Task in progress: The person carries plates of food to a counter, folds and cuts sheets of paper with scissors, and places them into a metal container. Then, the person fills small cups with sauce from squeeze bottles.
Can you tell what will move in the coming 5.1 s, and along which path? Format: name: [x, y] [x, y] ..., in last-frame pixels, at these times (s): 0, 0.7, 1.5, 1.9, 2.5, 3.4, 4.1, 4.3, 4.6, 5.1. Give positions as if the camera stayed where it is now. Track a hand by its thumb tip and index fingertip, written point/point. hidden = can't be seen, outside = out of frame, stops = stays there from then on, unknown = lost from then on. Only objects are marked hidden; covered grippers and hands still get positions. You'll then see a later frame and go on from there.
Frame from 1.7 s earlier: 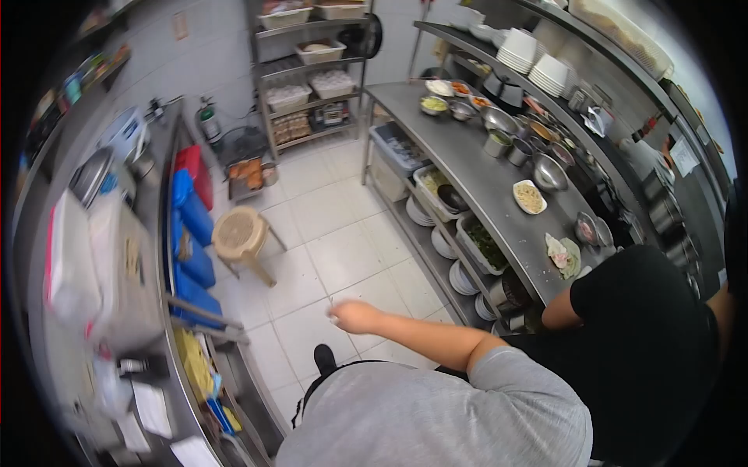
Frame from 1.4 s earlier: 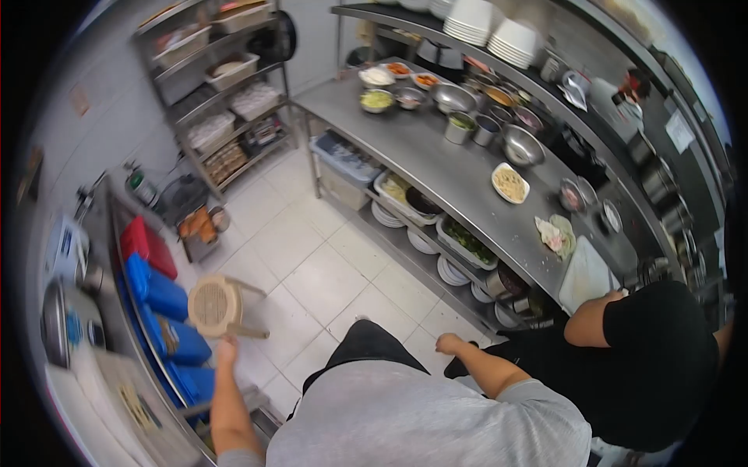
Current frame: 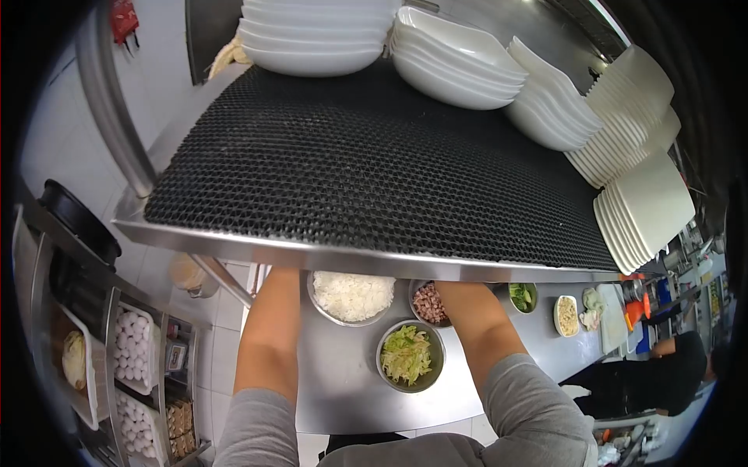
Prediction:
smaller white square bowl of orange glazed meat: hidden [378, 280] outside outside outside outside stops
larger white square bowl of orange glazed meat: hidden [522, 394] outside outside outside outside stops
left hand: [307, 218]/[301, 210] [333, 282]/[339, 273] outside outside outside [593, 440]/[593, 439] outside [626, 466]/[623, 466] outside outside
right hand: [437, 223]/[431, 221] [536, 422]/[527, 413] outside outside outside outside outside outside outside outside

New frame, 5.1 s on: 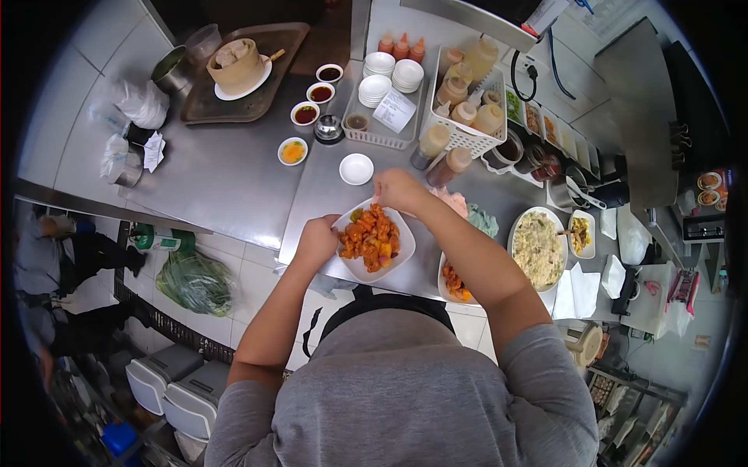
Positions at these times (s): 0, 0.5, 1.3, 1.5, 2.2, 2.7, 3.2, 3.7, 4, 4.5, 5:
smaller white square bowl of orange glazed meat: [372, 239] [372, 241] [396, 236] stops
small metal garnish spoon: hidden hidden hidden [558, 135] [560, 134] [572, 180] [544, 211] [551, 134] [557, 137] [568, 140] [454, 195]
left hand: [334, 229]/[339, 218] [336, 248]/[339, 236] [344, 237]/[333, 226] stops
right hand: [378, 199]/[381, 195] [511, 276]/[512, 274] [566, 146]/[567, 147] [568, 142]/[568, 143] [568, 142]/[570, 147] [589, 213]/[586, 213] [554, 238]/[553, 238] [556, 137]/[557, 139] [563, 141]/[564, 147] [586, 168]/[583, 169] [479, 235]/[481, 231]

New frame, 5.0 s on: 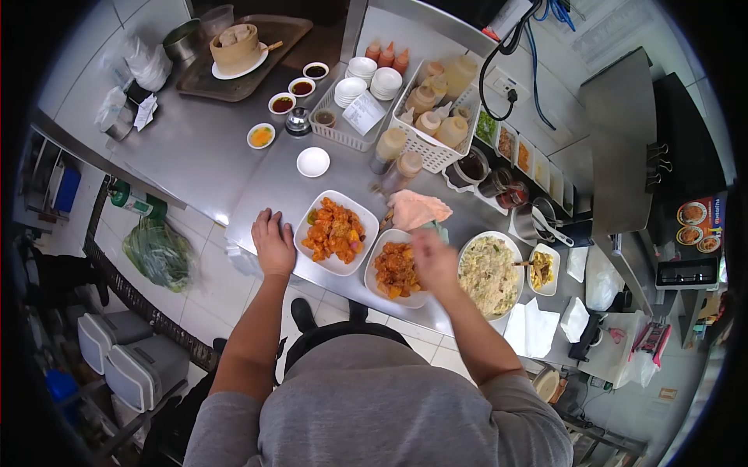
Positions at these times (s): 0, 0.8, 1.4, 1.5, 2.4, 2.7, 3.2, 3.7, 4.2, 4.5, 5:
smaller white square bowl of orange glazed meat: [335, 232] [335, 232] [270, 221] [229, 201] [166, 142] [166, 142] [168, 146] [163, 153] [166, 148] [165, 148] [165, 138]
larger white square bowl of orange glazed meat: [396, 269] [396, 269] [369, 266] [327, 249] [205, 184] [245, 218] [221, 190] [206, 156] [210, 165] stops
wooden clothespin: [387, 218] [387, 218] [387, 218] [387, 218] [387, 218] [387, 218] [387, 218] [387, 218] [387, 218] [387, 218] [359, 213]
left hand: [286, 227]/[278, 215] [286, 229]/[279, 216] [237, 241]/[242, 227] [205, 230]/[207, 215] [152, 164]/[167, 163] [148, 172]/[166, 170] [170, 165]/[176, 160] [165, 175]/[170, 170] [162, 171]/[170, 168] [160, 172]/[167, 171] [160, 158]/[165, 159]
right hand: [415, 241]/[418, 237] [442, 288]/[452, 292] [383, 303]/[383, 291] [344, 286]/[343, 273] [218, 204]/[220, 198] [261, 246]/[262, 237] [235, 215]/[235, 208] [211, 177]/[216, 173] [215, 187]/[223, 186] [316, 219]/[324, 209] [356, 231]/[369, 214]

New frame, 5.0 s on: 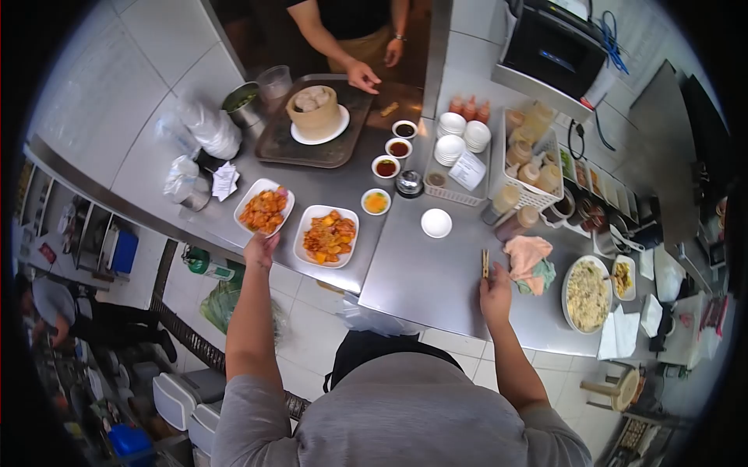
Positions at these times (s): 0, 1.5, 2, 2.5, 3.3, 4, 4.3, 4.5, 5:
smaller white square bowl of orange glazed meat: [264, 209] [271, 139] stops
larger white square bowl of orange glazed meat: [327, 237] [327, 237] [327, 237] [328, 233] [254, 215] stops
large round plate of fried rice: [587, 294] [587, 294] [587, 293] [506, 330] [313, 232] stops
white paper order ticket: hidden hidden hidden hidden hidden outside [438, 272] [443, 290] [441, 293]
left hand: [261, 230]/[266, 230] [387, 299]/[378, 315] [416, 341]/[422, 334] [302, 249]/[307, 248] [220, 221]/[223, 221] [265, 243]/[264, 229] [390, 309]/[401, 302] [426, 326]/[443, 306] [426, 326]/[441, 308]
right hand: [487, 281]/[496, 264] [417, 348]/[417, 352] [576, 318]/[571, 312] [503, 373]/[502, 358] [322, 244]/[341, 252] outside [457, 295]/[455, 298] [464, 305]/[464, 304] [457, 297]/[457, 294]

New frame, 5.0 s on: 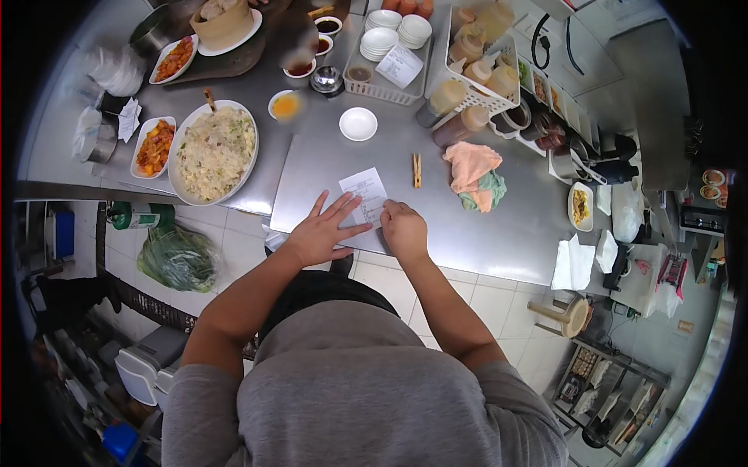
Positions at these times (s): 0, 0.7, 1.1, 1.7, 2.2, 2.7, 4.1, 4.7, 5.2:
wooden clothespin: [416, 169] [416, 169] [414, 173] [410, 180] [417, 179] [417, 165] [411, 230] [429, 158] [429, 158]
white paper order ticket: [366, 208] [364, 187] hidden hidden hidden hidden hidden hidden hidden
white paper order ticket: hidden hidden hidden hidden hidden [376, 206] [396, 205] [396, 205] outside
left hand: [351, 250]/[368, 226] [350, 226]/[357, 201] unknown
right hand: [386, 212]/[387, 208] [369, 207]/[379, 207] [398, 179]/[410, 168] [419, 205]/[427, 197] [408, 222]/[405, 213] [418, 164]/[428, 161] [409, 226]/[411, 223] [408, 227]/[419, 222] [446, 224]/[447, 211]

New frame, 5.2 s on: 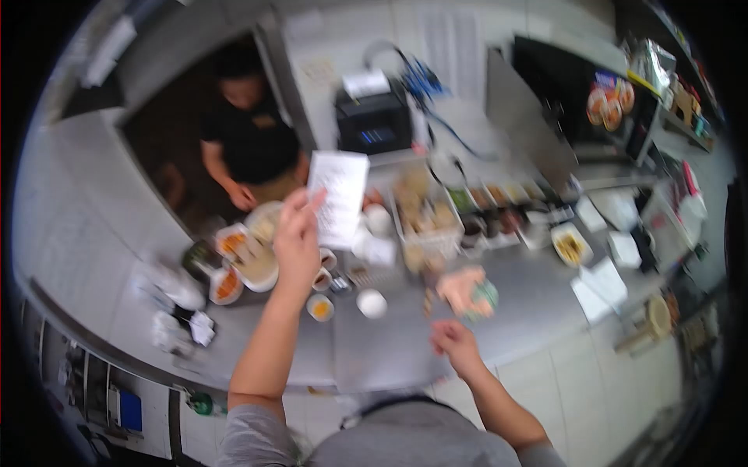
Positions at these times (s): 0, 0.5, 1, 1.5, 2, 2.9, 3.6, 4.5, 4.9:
white paper order ticket: [337, 198] [148, 23] [145, 15] [133, 22] hidden hidden hidden hidden hidden
pink and clear plastic napkin package: [687, 198] [687, 198] [687, 198] [687, 198] [687, 198] [687, 198] [687, 198] [715, 221] [711, 333]
left hand: [310, 219]/[320, 192] [133, 31]/[144, 18] [124, 27]/[128, 12] outside outside [515, 297]/[519, 288] [615, 299]/[609, 280] [639, 272]/[641, 257] [647, 332]/[642, 335]
right hand: [434, 334]/[433, 327] [444, 321]/[444, 315] [435, 317]/[434, 312] [440, 326]/[438, 321] [467, 313]/[467, 309] [604, 282]/[607, 279] [620, 247]/[622, 243] unknown

